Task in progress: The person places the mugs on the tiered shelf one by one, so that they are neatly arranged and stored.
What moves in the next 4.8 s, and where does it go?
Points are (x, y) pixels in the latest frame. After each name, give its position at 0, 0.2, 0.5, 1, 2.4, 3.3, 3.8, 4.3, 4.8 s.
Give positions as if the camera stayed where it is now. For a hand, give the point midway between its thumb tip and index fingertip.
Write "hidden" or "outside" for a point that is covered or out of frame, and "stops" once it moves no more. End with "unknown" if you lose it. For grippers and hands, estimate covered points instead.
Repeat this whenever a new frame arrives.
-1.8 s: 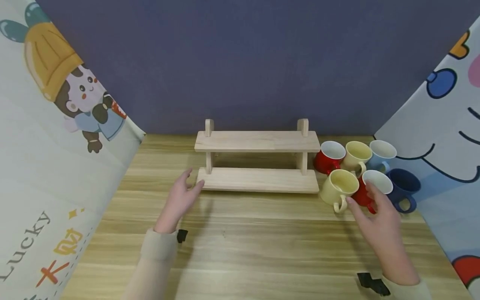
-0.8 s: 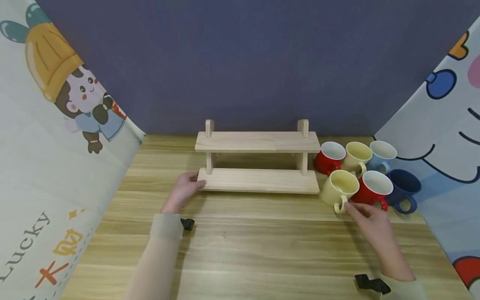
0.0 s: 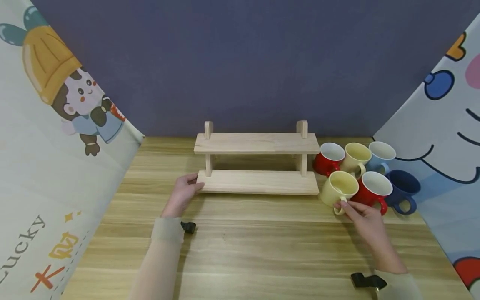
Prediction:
pale yellow mug: (339, 189) (339, 189) (340, 189) (349, 184) (277, 143) (226, 128) (221, 128) stops
right hand: (346, 202) (345, 202) (347, 203) (354, 200) (279, 156) (222, 141) (215, 138) (214, 141) (218, 140)

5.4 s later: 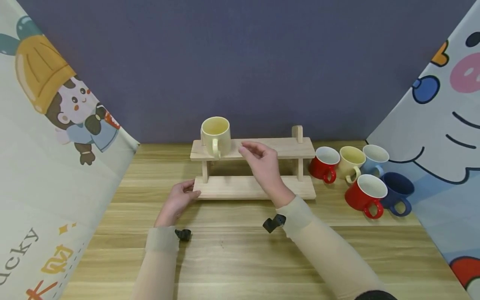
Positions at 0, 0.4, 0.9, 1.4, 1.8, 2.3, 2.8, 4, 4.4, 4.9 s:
red mug with white interior: (365, 193) (365, 193) (365, 193) (365, 193) (365, 193) (365, 193) (365, 193) (371, 199) (376, 202) (380, 193)
right hand: (242, 145) (272, 145) (312, 152) (348, 166) (368, 179) (393, 195) (392, 207) (376, 210) (375, 209) (376, 199)

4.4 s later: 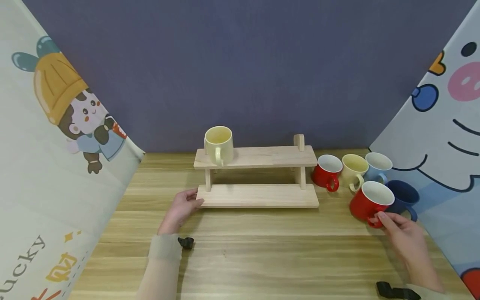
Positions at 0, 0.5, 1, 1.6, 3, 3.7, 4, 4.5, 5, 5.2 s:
red mug with white interior: (372, 202) (371, 190) (350, 175) (315, 157) (255, 143) (251, 143) stops
right hand: (379, 216) (379, 206) (360, 192) (323, 171) (253, 152) (248, 155) (249, 156) (261, 157) (288, 156) (302, 158)

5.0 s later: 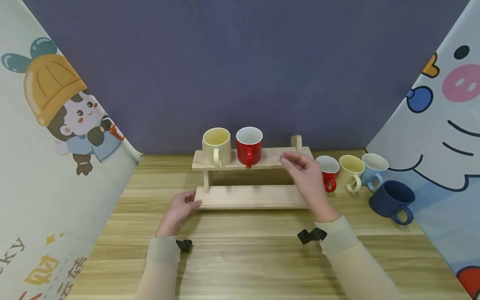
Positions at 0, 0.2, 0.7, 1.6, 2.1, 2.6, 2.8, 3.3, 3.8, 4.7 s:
right hand: (285, 157) (299, 158) (334, 163) (396, 181) (429, 198) (432, 215) (424, 215) (413, 212) (405, 215) (404, 212)

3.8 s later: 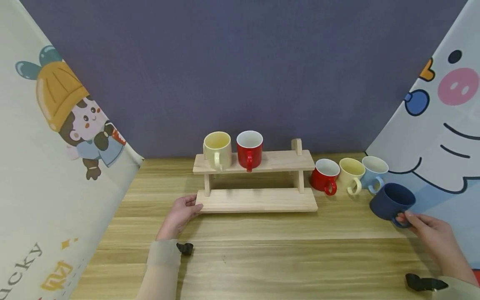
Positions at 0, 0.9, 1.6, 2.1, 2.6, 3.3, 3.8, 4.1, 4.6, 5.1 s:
navy blue mug: (392, 202) (393, 200) (390, 181) (361, 166) (325, 154) (290, 147) (283, 148) stops
right hand: (407, 217) (404, 213) (402, 196) (371, 182) (332, 167) (293, 159) (283, 158) (283, 157) (283, 157) (306, 156)

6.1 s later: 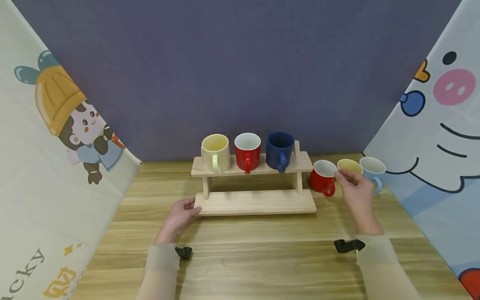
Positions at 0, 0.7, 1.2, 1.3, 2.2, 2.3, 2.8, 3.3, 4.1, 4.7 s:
red mug with white interior: (323, 177) (323, 177) (321, 176) (321, 176) (323, 172) (326, 169) (329, 161) hidden (297, 181) (258, 193)
right hand: (342, 172) (338, 183) (333, 184) (332, 184) (333, 181) (335, 178) (339, 172) (338, 176) (310, 197) (265, 211)

